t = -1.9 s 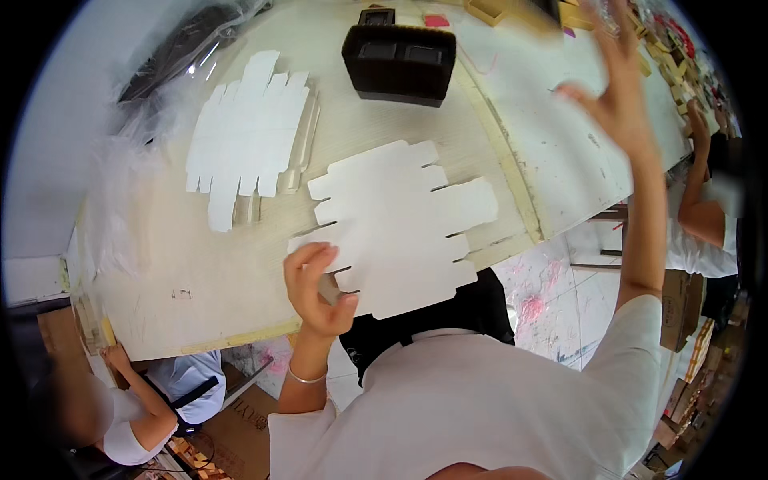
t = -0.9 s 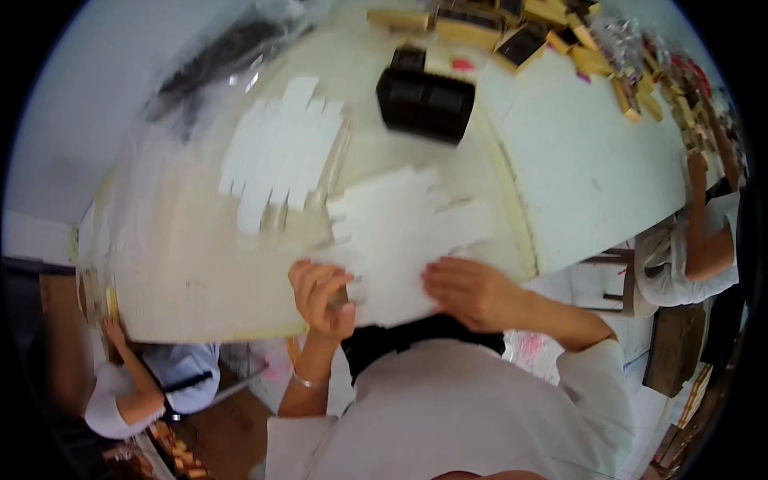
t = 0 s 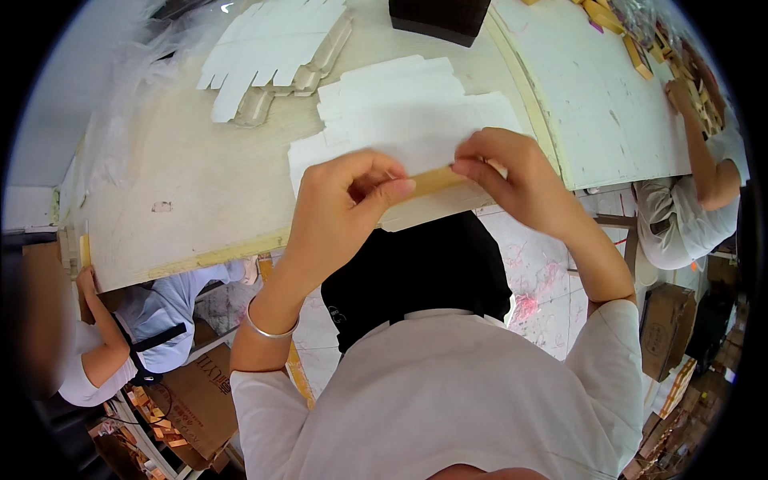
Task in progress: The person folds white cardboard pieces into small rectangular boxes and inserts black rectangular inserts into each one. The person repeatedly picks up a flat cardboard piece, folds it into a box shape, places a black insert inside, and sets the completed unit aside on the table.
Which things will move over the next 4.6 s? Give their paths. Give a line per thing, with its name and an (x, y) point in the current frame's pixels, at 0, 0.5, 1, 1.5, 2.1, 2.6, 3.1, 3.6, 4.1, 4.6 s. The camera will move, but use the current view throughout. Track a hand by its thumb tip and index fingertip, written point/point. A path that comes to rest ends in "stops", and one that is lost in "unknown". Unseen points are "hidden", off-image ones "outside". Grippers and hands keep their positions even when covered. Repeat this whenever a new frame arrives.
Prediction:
white and gold cardboard box blank: (408, 138) (401, 137) (405, 120) (409, 173) (407, 166) (405, 169) (425, 191) (404, 150) (403, 139) (401, 121)
left hand: (402, 190)/(400, 188) (403, 206)/(401, 184) (391, 173)/(381, 129) (354, 159)/(362, 60) (398, 137)/(413, 115) (388, 155)/(419, 119) (385, 216)/(413, 210) (397, 218)/(399, 183) (416, 188)/(402, 179) (416, 169)/(400, 137)
right hand: (459, 175)/(461, 163) (463, 189)/(450, 168) (454, 142)/(452, 144) (481, 244)/(469, 203) (433, 221)/(429, 199) (420, 193)/(413, 187) (453, 250)/(452, 233) (437, 195)/(448, 181) (456, 223)/(424, 174) (427, 172)/(427, 149)

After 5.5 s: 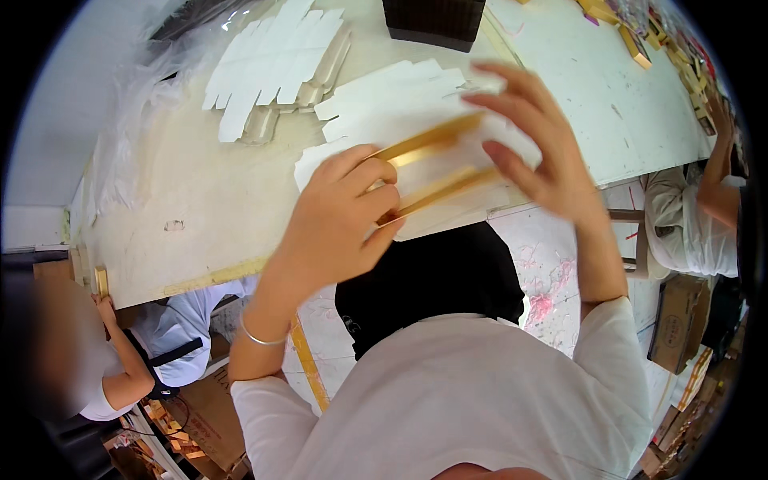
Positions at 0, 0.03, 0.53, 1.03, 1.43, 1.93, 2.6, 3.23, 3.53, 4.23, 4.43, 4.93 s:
white and gold cardboard box blank: (422, 170) (429, 172) (401, 154) (400, 146) (399, 154) (395, 150) (419, 158) (416, 172) (429, 168) (428, 177) (489, 70) hidden
white and gold cardboard box blank: hidden hidden hidden hidden hidden hidden (408, 127) (408, 127) (408, 127) (408, 127) (408, 127) (407, 158)
black plastic insert: hidden hidden hidden hidden hidden hidden outside (457, 161) (434, 161) (430, 172) (492, 64) hidden
left hand: (393, 216)/(385, 206) (385, 212)/(381, 201) (407, 227)/(401, 206) (422, 203)/(422, 192) (419, 215)/(419, 193) (414, 209)/(400, 201) (399, 209)/(388, 152) (397, 210)/(388, 131) (394, 208)/(400, 141) (405, 222)/(400, 143) (412, 261)/(384, 157) (412, 245)/(409, 192)
right hand: (481, 157)/(462, 118) (484, 138)/(462, 103) (470, 197)/(449, 177) (452, 212)/(447, 185) (447, 230)/(441, 214) (434, 211)/(422, 199) (471, 8)/(474, 0) (492, 125)/(476, 127) (461, 140)/(435, 101) (477, 211)/(451, 163) (557, 107)/(542, 51) (489, 217)/(468, 164)

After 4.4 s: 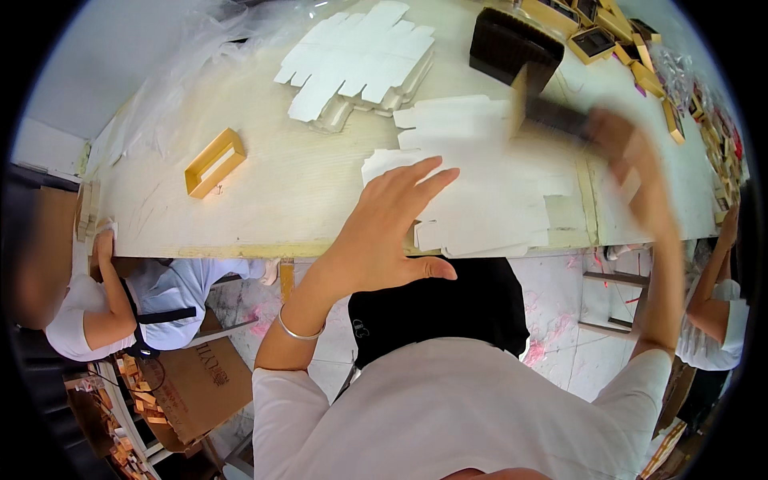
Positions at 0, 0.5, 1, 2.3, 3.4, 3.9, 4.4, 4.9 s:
white and gold cardboard box blank: (462, 178) (473, 182) (474, 177) (471, 217) (461, 209) (459, 193) (457, 182) (479, 196)
left hand: (458, 277)/(456, 175) (455, 263)/(467, 213) (448, 206)/(451, 196) (450, 188)/(472, 147) (455, 163)/(472, 150) (452, 166)/(464, 143) (419, 221)/(418, 205) (437, 200)/(458, 156)
right hand: (607, 169)/(606, 118) (527, 252)/(522, 201) (521, 209)/(517, 186) (517, 278)/(512, 251) (494, 261)/(473, 256) (481, 225)/(462, 202) (481, 225)/(471, 212) (522, 217)/(513, 206)

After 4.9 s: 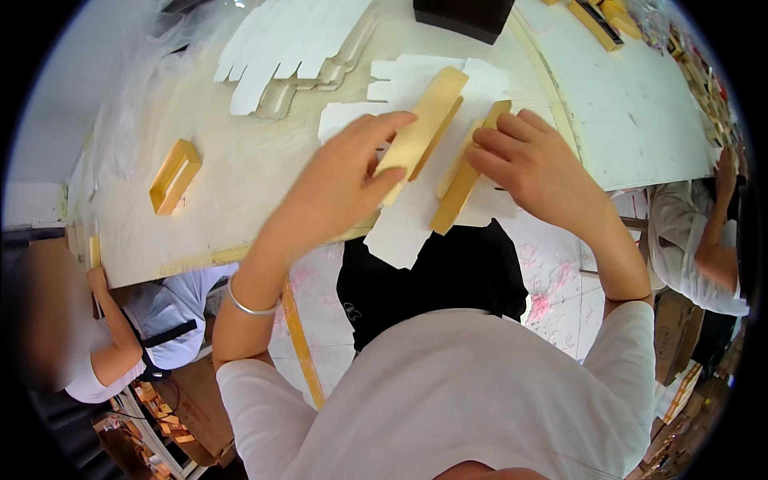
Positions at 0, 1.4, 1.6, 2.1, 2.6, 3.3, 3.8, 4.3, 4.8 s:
white and gold cardboard box blank: (438, 158) (435, 141) (437, 139) (434, 136) (441, 160) (416, 144) (406, 156) (404, 141) (405, 136)
left hand: (393, 170)/(408, 119) (434, 199)/(440, 163) (435, 189)/(433, 157) (446, 200)/(449, 178) (411, 204)/(411, 189) (431, 214)/(428, 190) (429, 220)/(426, 208) (428, 200)/(414, 158) (417, 197)/(406, 179)
right hand: (493, 173)/(481, 163) (470, 207)/(455, 179) (463, 202)/(459, 175) (457, 210)/(454, 194) (483, 199)/(457, 177) (456, 199)/(466, 190) (478, 239)/(443, 227) (440, 189)/(439, 150) (449, 203)/(433, 178)

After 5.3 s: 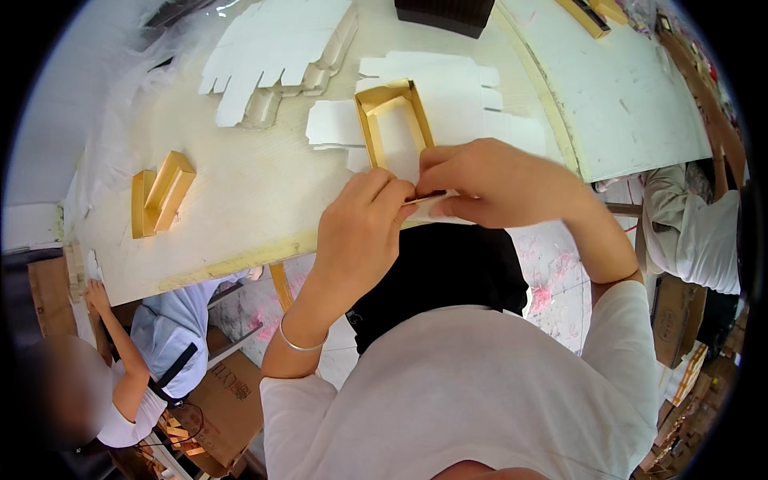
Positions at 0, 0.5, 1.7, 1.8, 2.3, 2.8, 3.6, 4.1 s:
white and gold cardboard box blank: (398, 138) (417, 153) (434, 153) (432, 159) (436, 137) (435, 138) (445, 160) (446, 161)
black plastic insert: hidden hidden outside outside outside outside (452, 142) (452, 152)
left hand: (410, 205)/(405, 201) (429, 209)/(425, 204) (469, 218)/(427, 213) (468, 217)/(427, 212) (423, 205)/(422, 157) (413, 183)/(384, 108) (419, 184)/(413, 111) (421, 201)/(417, 111)
right hand: (443, 206)/(428, 191) (405, 104)/(413, 100) (447, 113)/(453, 108) (445, 112)/(447, 108) (467, 6)/outside outside (514, 166)/(480, 106) (522, 180)/(482, 145)

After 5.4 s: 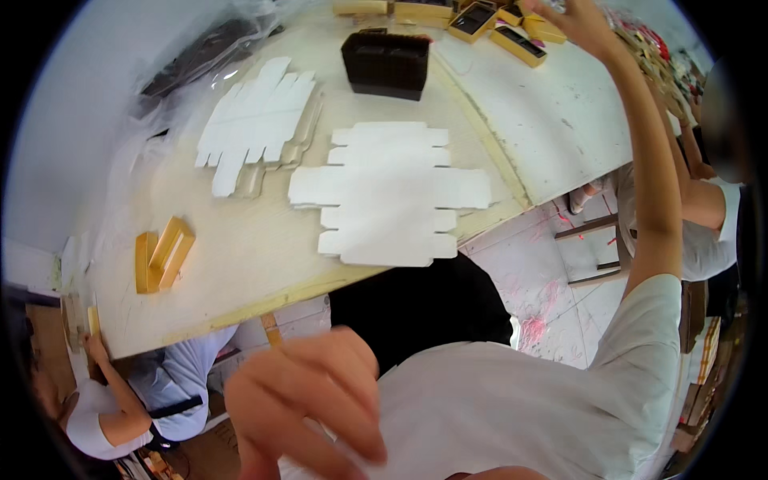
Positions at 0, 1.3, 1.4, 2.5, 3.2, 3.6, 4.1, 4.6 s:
white and gold cardboard box blank: (389, 192) (388, 182) (386, 181) (395, 193) (381, 229) (390, 220) (387, 214) (385, 211)
left hand: outside/(338, 458) (417, 230)/(400, 235) (421, 233)/(405, 237) (410, 234)/(400, 232) (353, 242)/(298, 166) (390, 226)/(387, 159) (391, 273)/(384, 243) (375, 249)/(363, 243)
right hand: outside (484, 191)/(473, 188) (483, 193)/(474, 190) (451, 224)/(443, 220) (446, 308)/(420, 260) (435, 262)/(438, 249) (413, 257)/(405, 235) (423, 227)/(416, 230)

